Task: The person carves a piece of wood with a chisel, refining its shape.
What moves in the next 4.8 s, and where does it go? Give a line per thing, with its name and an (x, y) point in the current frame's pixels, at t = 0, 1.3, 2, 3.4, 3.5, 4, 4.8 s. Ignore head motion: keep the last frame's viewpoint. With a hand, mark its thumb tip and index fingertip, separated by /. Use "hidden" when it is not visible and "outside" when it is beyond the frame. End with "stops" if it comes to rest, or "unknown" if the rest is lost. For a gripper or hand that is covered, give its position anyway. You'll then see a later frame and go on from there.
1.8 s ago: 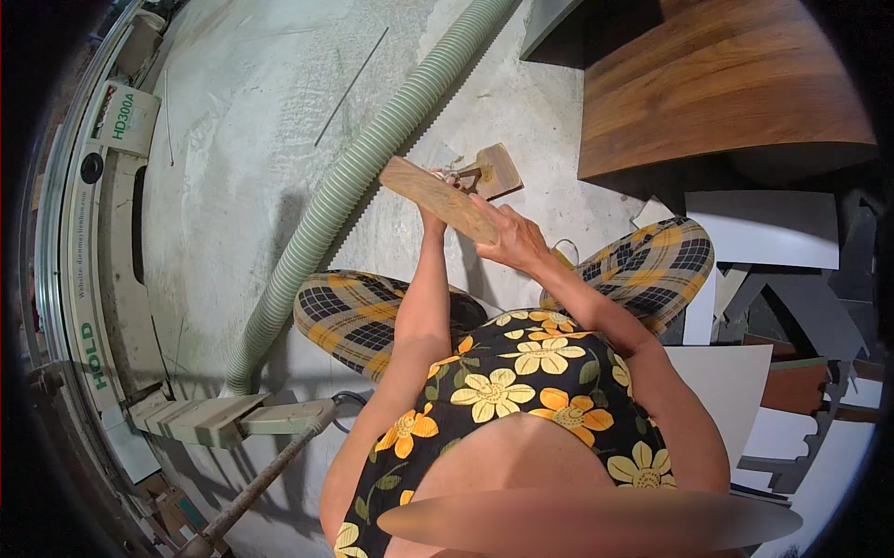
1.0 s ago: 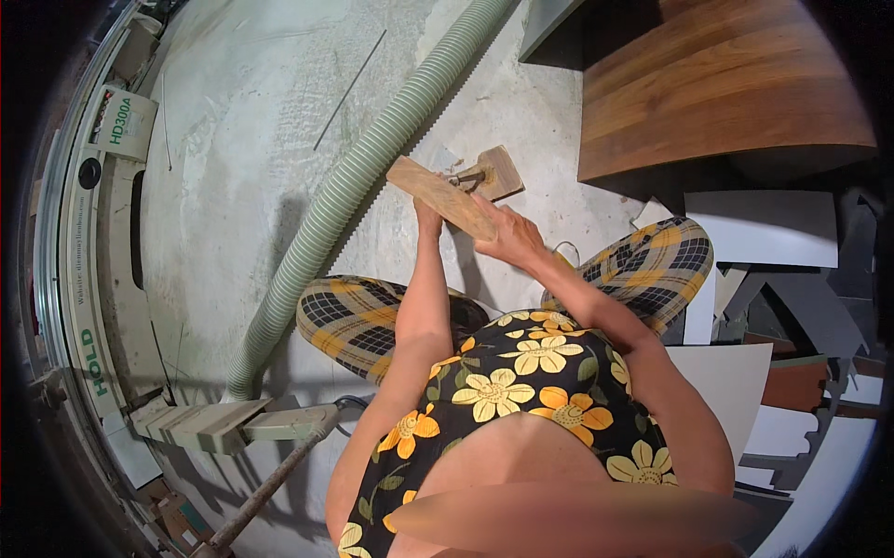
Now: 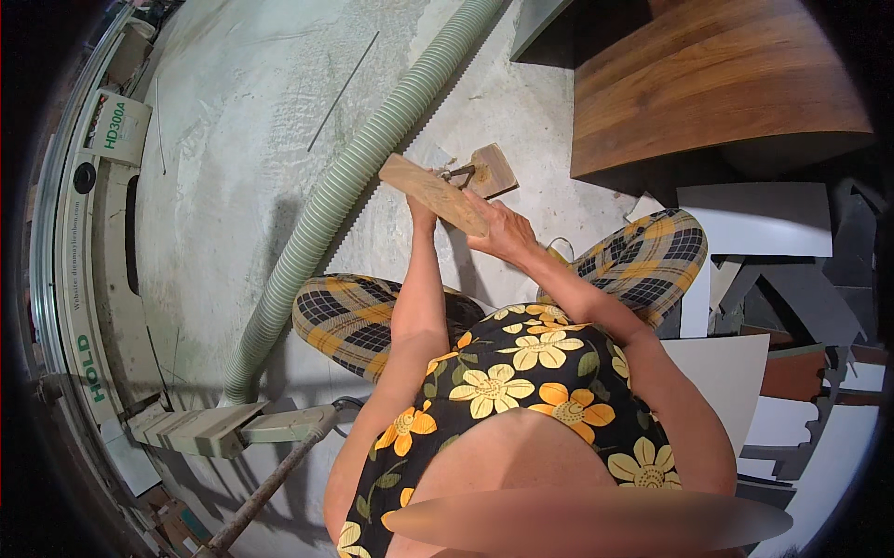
long wooden mallet block: (451, 205) (437, 202) (539, 211) (534, 213) (538, 211) (467, 147) (449, 141)
left hand: (436, 181)/(429, 172) (438, 181)/(430, 171) (444, 173)/(435, 168) (438, 162)/(431, 158) (444, 161)/(435, 156) (441, 164)/(435, 160) (451, 161)/(441, 158)
right hand: (473, 239)/(467, 188) (464, 238)/(460, 188) (525, 217)/(547, 197) (520, 223)/(542, 202) (525, 221)/(547, 201) (487, 179)/(481, 133) (478, 165)/(456, 121)

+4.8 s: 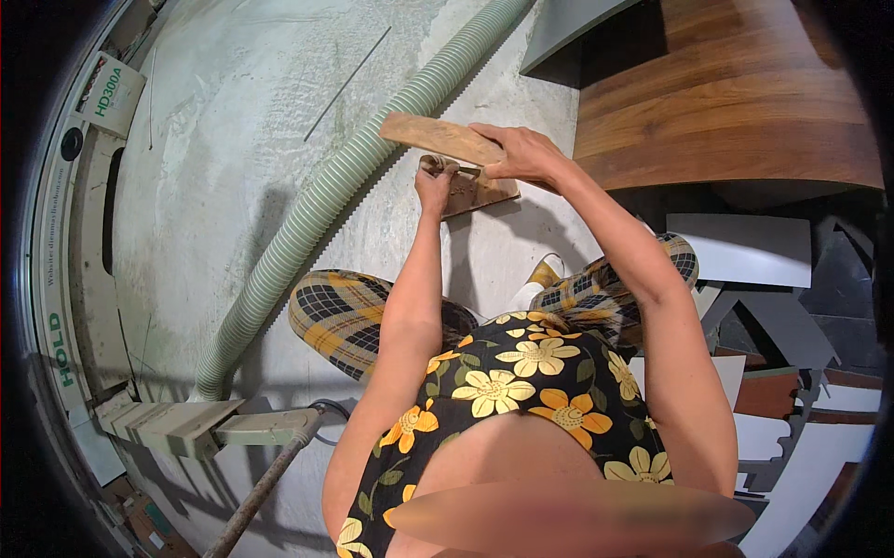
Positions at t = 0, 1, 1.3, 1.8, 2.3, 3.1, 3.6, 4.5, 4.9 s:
long wooden mallet block: (465, 144) (465, 158) (467, 144) (466, 153) (465, 168) (472, 150) (471, 159) (481, 158) (495, 146)
chisel with taped handle: (446, 166) (449, 174) (453, 165) (452, 173) (453, 186) (457, 170) (456, 177) (459, 174) (465, 166)
left hand: (454, 165)/(444, 161) (461, 166)/(450, 159) (464, 165)/(452, 160) (463, 166)/(453, 164) (448, 165)/(443, 158) (465, 166)/(454, 161) (466, 163)/(454, 156) (468, 170)/(457, 163) (473, 166)/(462, 162)
right hand: (492, 171)/(474, 125) (493, 184)/(471, 140) (496, 172)/(477, 127) (496, 181)/(474, 136) (499, 189)/(471, 147) (505, 179)/(482, 133) (503, 182)/(476, 139) (508, 188)/(491, 141) (519, 174)/(502, 128)

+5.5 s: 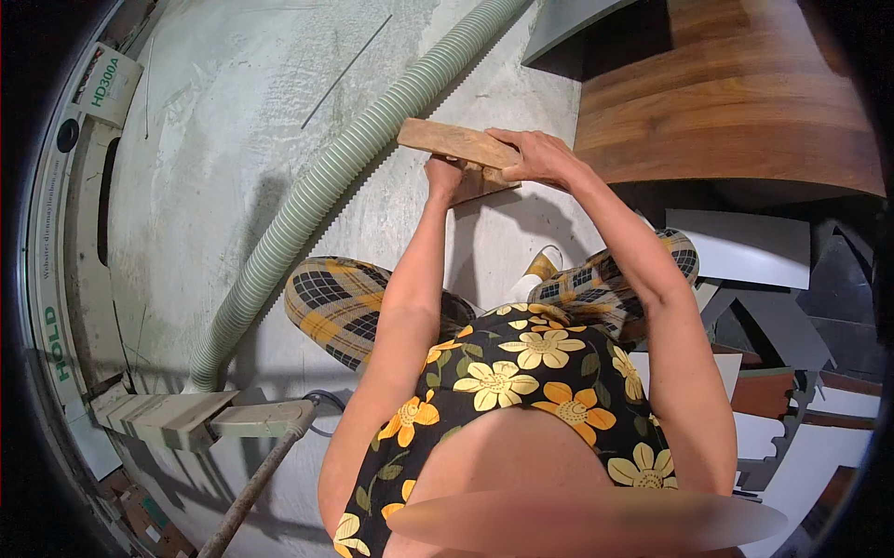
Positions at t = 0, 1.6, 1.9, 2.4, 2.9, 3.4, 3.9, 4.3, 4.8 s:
long wooden mallet block: (479, 148) (500, 138) (501, 138) (492, 152) (488, 148) (495, 156) (497, 149) (506, 140) (491, 169)
chisel with taped handle: (455, 162) (470, 146) (472, 150) (467, 158) (460, 155) (466, 159) (461, 154) (464, 159) (461, 173)
right hand: (512, 173)/(490, 130) (521, 168)/(511, 123) (523, 170)/(513, 123) (514, 179)/(504, 136) (509, 179)/(501, 132) (516, 185)/(508, 139) (518, 182)/(511, 139) (522, 176)/(520, 125) (518, 199)/(505, 156)

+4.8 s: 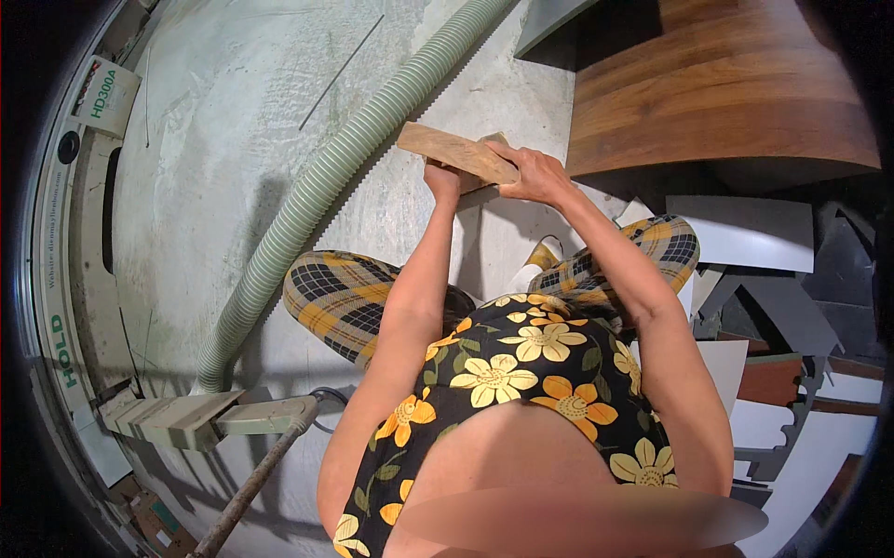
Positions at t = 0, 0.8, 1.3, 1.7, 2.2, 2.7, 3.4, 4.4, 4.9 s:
long wooden mallet block: (476, 160) (490, 170) (510, 150) (542, 192) (534, 196) (526, 204) stops
chisel with taped handle: (451, 167) (446, 169) (442, 163) (416, 159) (408, 176) (451, 180) (504, 189) (509, 205) (507, 204)
notched flat wood piece: (472, 177) (472, 177) (472, 177) (472, 177) (472, 177) (472, 177) (472, 177) (470, 168) (453, 180)
left hand: (454, 154)/(442, 146) (458, 164)/(442, 157) (442, 162)/(429, 160) (404, 155)/(398, 160) (394, 178)/(390, 180) (451, 189)/(438, 189) (425, 210)/(425, 208) (454, 187)/(456, 196) (431, 186)/(435, 195)
right hand: (507, 190)/(492, 147) (515, 202)/(507, 158) (511, 172)/(523, 138) (522, 203)/(549, 185) (512, 211)/(542, 198) (468, 179)/(454, 193) (505, 188)/(500, 195) (505, 207)/(507, 216) (508, 209)/(508, 211)

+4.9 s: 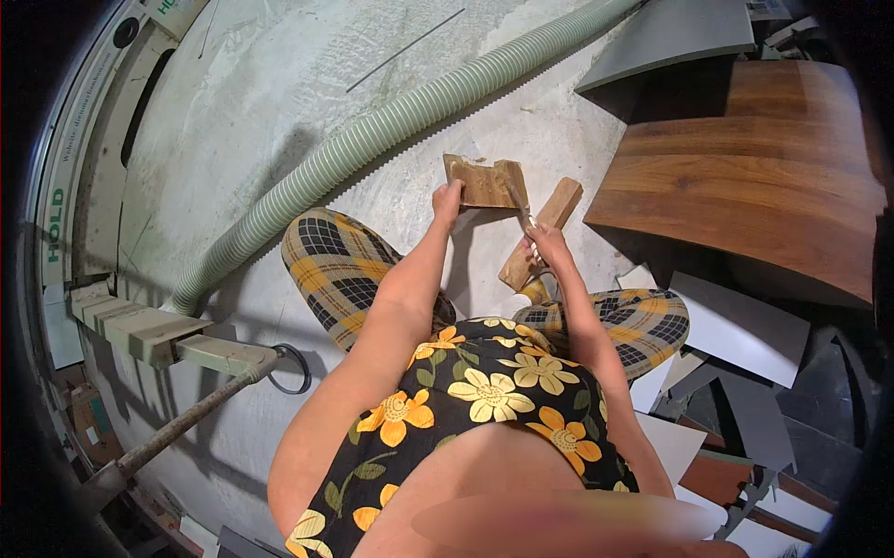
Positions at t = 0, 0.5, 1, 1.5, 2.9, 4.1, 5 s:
chisel with taped handle: (525, 223) (516, 228) (518, 216) (516, 218) (509, 212) (502, 205) (506, 212)
right hand: (525, 228)/(524, 230) (519, 238)/(518, 225) (516, 223)/(514, 221) (516, 217)/(513, 211) (504, 213)/(506, 205) (498, 210)/(501, 205) (502, 215)/(500, 214)

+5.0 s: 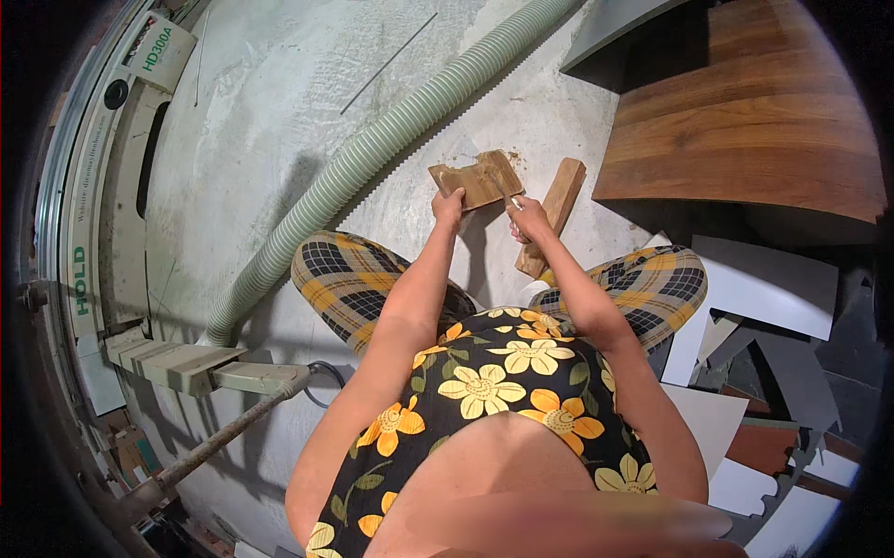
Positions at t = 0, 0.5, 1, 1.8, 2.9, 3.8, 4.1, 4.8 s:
chisel with taped handle: (510, 202) (500, 213) (505, 182) (509, 216) (521, 198) (518, 216) (515, 211) (513, 192)
notched flat wood piece: (476, 181) (471, 178) (479, 177) (474, 177) (459, 173) (476, 162) (471, 158) (464, 163)
left hand: (460, 188)/(456, 186) (457, 189)/(452, 182) (466, 182)/(463, 180) (460, 179)/(452, 177) (429, 180)/(422, 173) (443, 140)/(434, 140) (468, 176)/(461, 169) (512, 202)/(519, 180)
right hand: (505, 206)/(504, 205) (497, 202)/(495, 205) (505, 200)/(509, 186) (507, 206)/(504, 210) (514, 211)/(518, 212) (516, 228)/(521, 232) (514, 225)/(520, 223) (531, 190)/(532, 182)

